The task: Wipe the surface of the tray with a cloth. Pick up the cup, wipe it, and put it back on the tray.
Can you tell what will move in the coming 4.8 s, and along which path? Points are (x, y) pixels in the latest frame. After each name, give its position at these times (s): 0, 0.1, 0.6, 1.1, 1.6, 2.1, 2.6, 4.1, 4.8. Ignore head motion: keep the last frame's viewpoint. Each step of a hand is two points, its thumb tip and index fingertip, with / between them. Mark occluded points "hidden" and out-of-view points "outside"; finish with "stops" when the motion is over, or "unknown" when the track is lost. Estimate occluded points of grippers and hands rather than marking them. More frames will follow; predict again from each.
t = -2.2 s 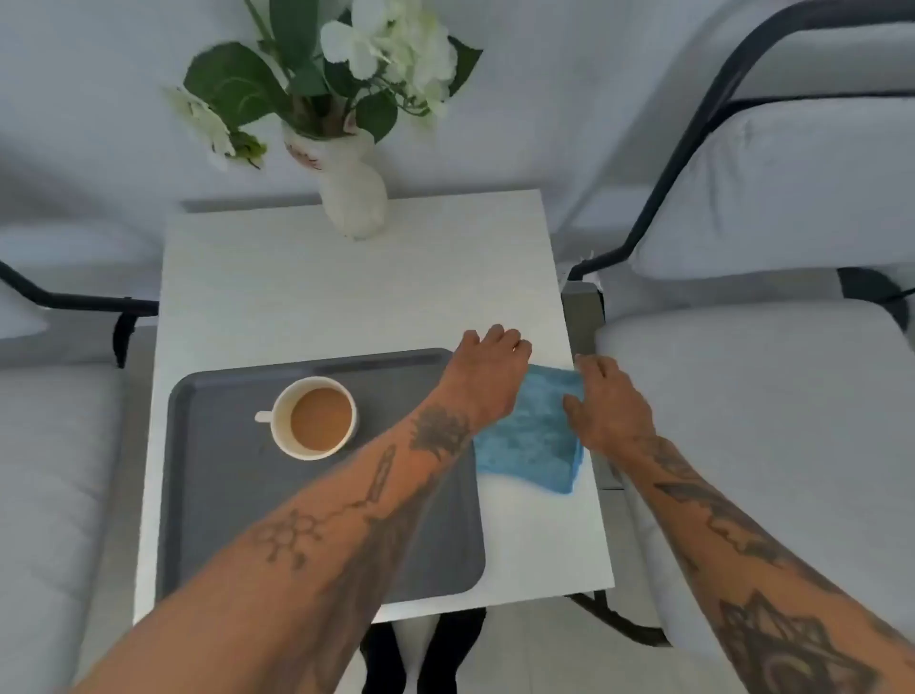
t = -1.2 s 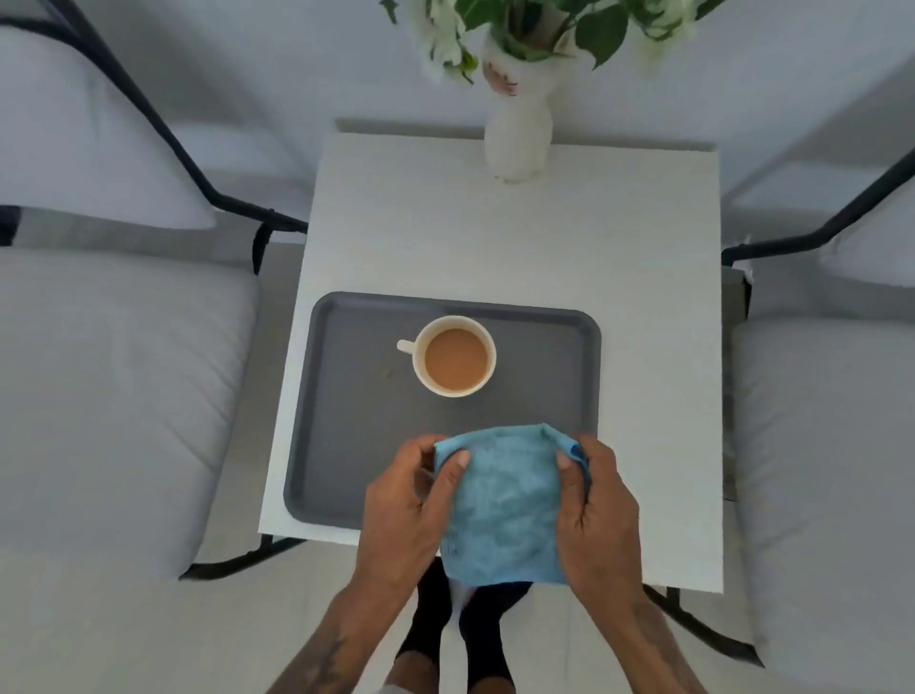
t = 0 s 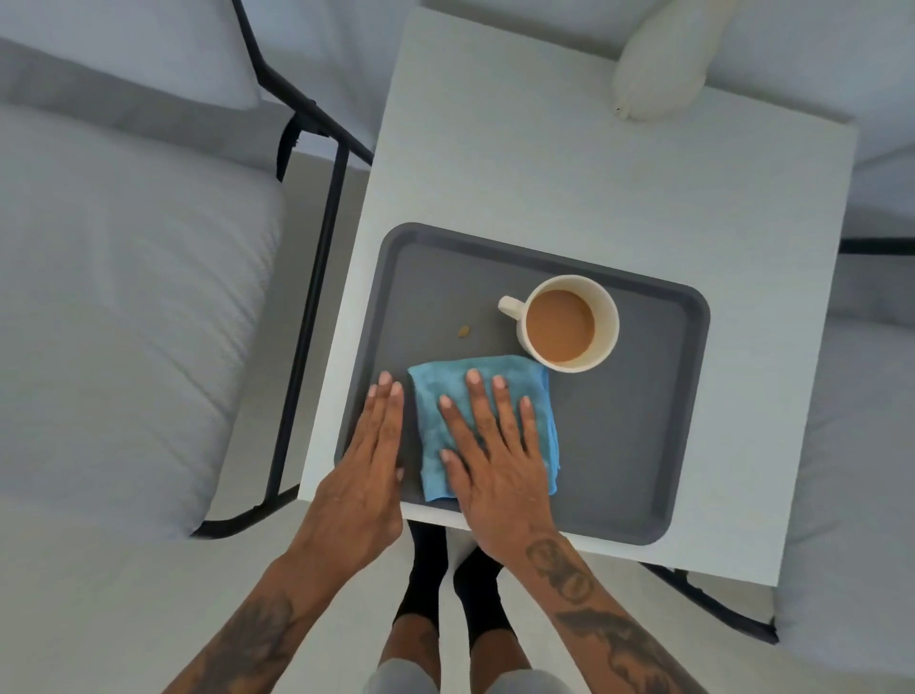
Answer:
blue cloth: (483, 426) (543, 439) (489, 439) (443, 306) (494, 431) (597, 438) (582, 426) stops
white cup of coffee: (568, 323) (568, 323) (568, 323) (568, 323) (568, 323) (568, 323) (572, 323) (588, 409) (583, 408)
left hand: (403, 464)/(392, 388) (398, 472)/(397, 387) (415, 462)/(396, 385) (404, 473)/(387, 383) (384, 470)/(371, 378) (426, 447)/(408, 377) (574, 385)/(579, 254) (592, 464)/(591, 350) (547, 440)/(551, 319)
right hand: (450, 446)/(456, 393) (507, 457)/(517, 404) (449, 455)/(460, 404) (407, 317)/(421, 270) (462, 446)/(468, 394) (558, 440)/(579, 393) (604, 371)/(628, 318) (590, 444)/(614, 402) (579, 462)/(623, 373)

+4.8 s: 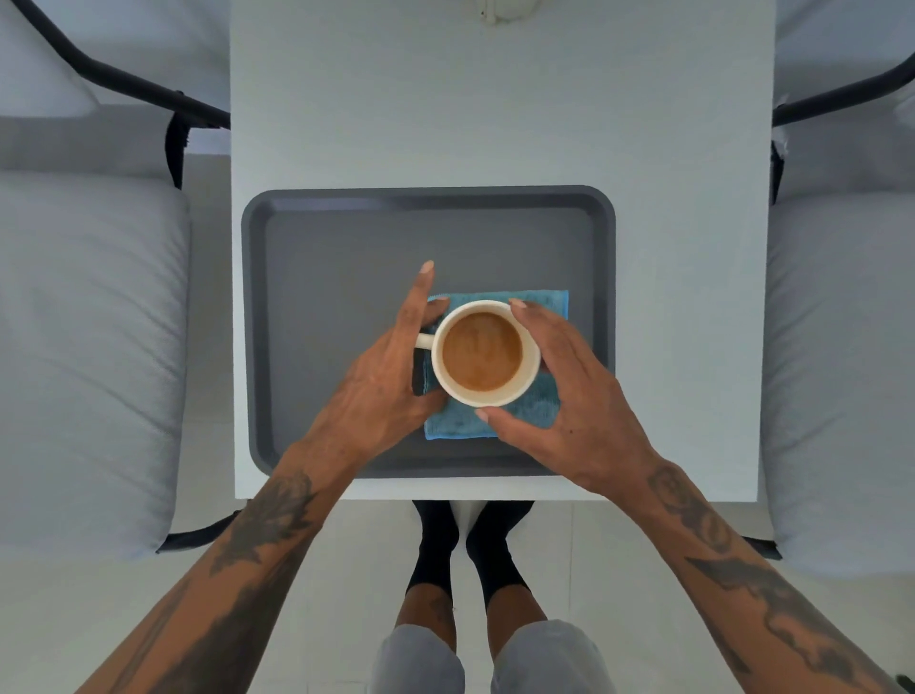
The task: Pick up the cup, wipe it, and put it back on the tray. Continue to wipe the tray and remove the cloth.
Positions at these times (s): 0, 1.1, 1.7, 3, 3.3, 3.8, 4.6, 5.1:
blue cloth: (497, 366) (497, 366) (497, 366) (619, 392) (679, 368) (500, 363) (463, 342) (467, 352)
white cup of coffee: (485, 353) (419, 288) (302, 249) (289, 247) stops
left hand: (462, 394)/(428, 266) (393, 357)/(359, 227) (288, 311)/(255, 207) (574, 329)/(578, 309) (650, 304)/(663, 281) (455, 305)/(448, 283) (359, 405)/(312, 361) (411, 301)/(399, 282)
right hand: (481, 410)/(514, 307) (400, 365)/(448, 222) (297, 309)/(322, 196) (718, 345)/(739, 333) (762, 321)/(766, 309) (559, 331)/(580, 287) (445, 367)/(436, 319) (524, 304)/(524, 294)

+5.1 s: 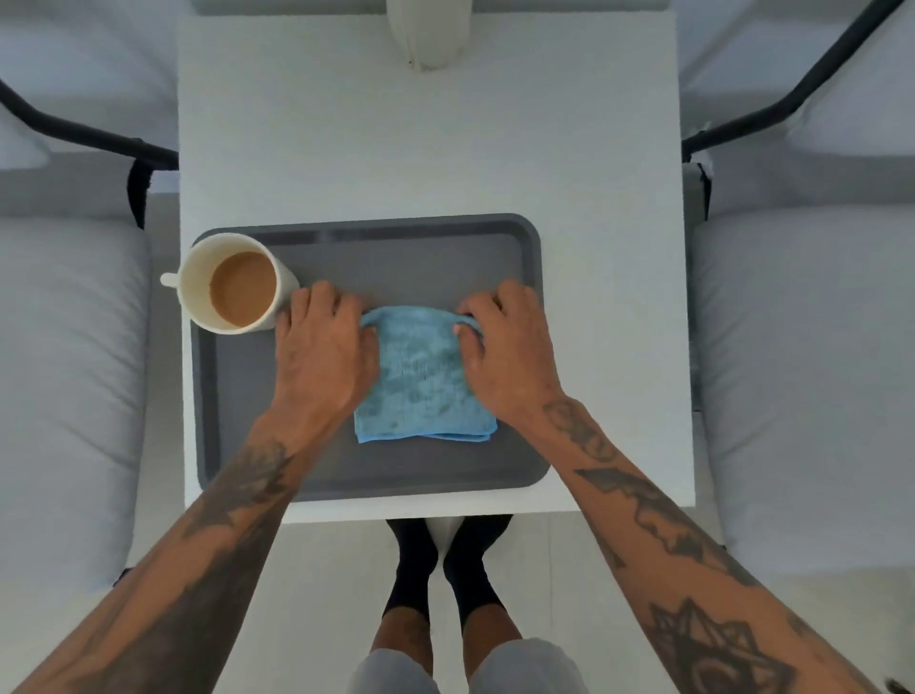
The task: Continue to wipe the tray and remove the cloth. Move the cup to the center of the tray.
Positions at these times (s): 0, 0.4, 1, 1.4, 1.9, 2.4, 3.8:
blue cloth: (423, 375) (682, 489) (609, 403) stops
white cup of coffee: (236, 285) (236, 285) (236, 285) (239, 281) (295, 318) (365, 347) (386, 339)
left hand: (361, 329)/(350, 312) (612, 450)/(610, 432) (235, 333)/(199, 295) (241, 359)/(209, 240) (288, 384)/(250, 269) (361, 403)/(328, 300) (248, 386)/(209, 332)
right hand: (467, 328)/(468, 318) (747, 435)/(760, 425) (511, 333)/(543, 277) (269, 347)/(281, 247) (299, 379)/(326, 281) (364, 399)/(396, 311) (528, 346)/(542, 308)

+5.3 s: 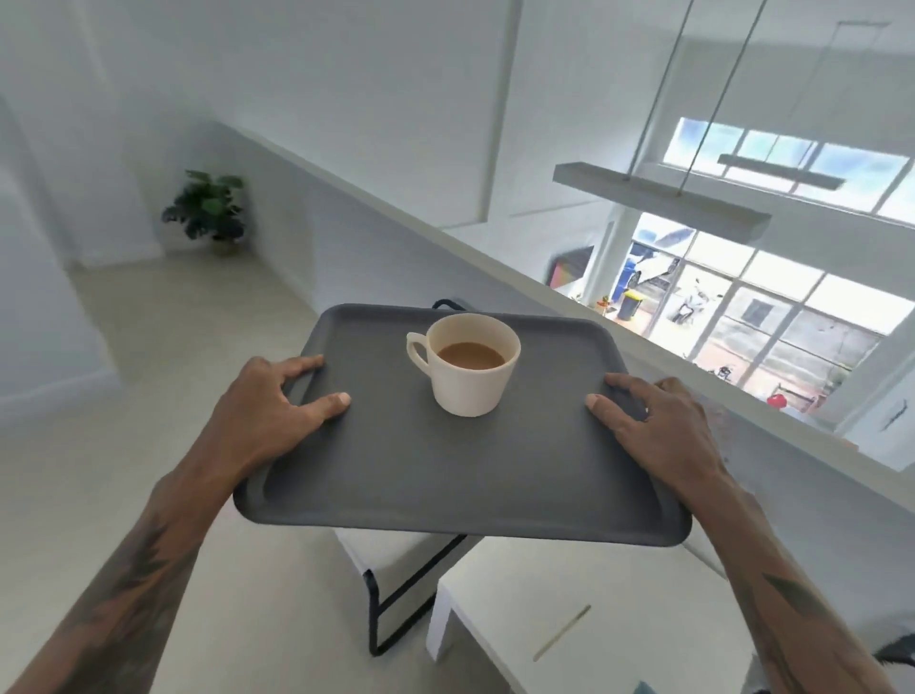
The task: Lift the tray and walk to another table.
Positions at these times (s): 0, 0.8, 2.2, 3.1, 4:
white cup of coffee: (470, 363) outside hidden hidden hidden
gray tray: (463, 418) outside hidden hidden hidden
right hand: (592, 394)/(604, 372) outside unknown

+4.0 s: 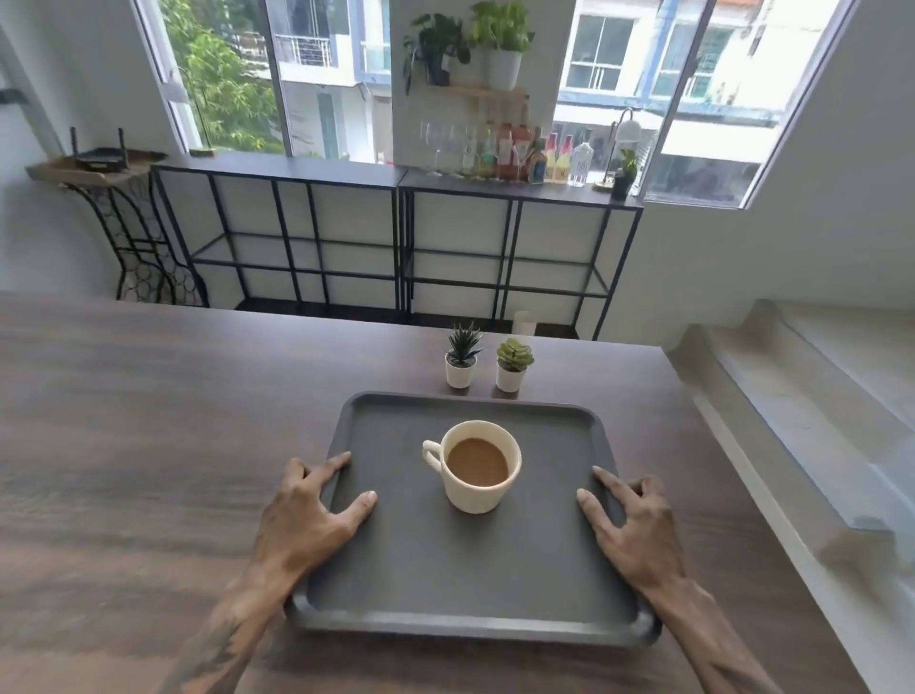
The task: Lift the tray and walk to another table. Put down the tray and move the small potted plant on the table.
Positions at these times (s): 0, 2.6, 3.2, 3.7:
white cup of coffee: (479, 465) (565, 431) stops
gray tray: (473, 508) (548, 463) stops
spiky dark succulent in white pot: (460, 359) (665, 328) hidden hidden
light green rosette succulent in white pot: (512, 366) (758, 420) (751, 520) (754, 513)
left hand: (373, 494)/(349, 451) outside/(457, 688) unknown
right hand: (581, 497)/(596, 471) (732, 429)/(763, 410) (722, 518)/(760, 507) (721, 518)/(767, 504)

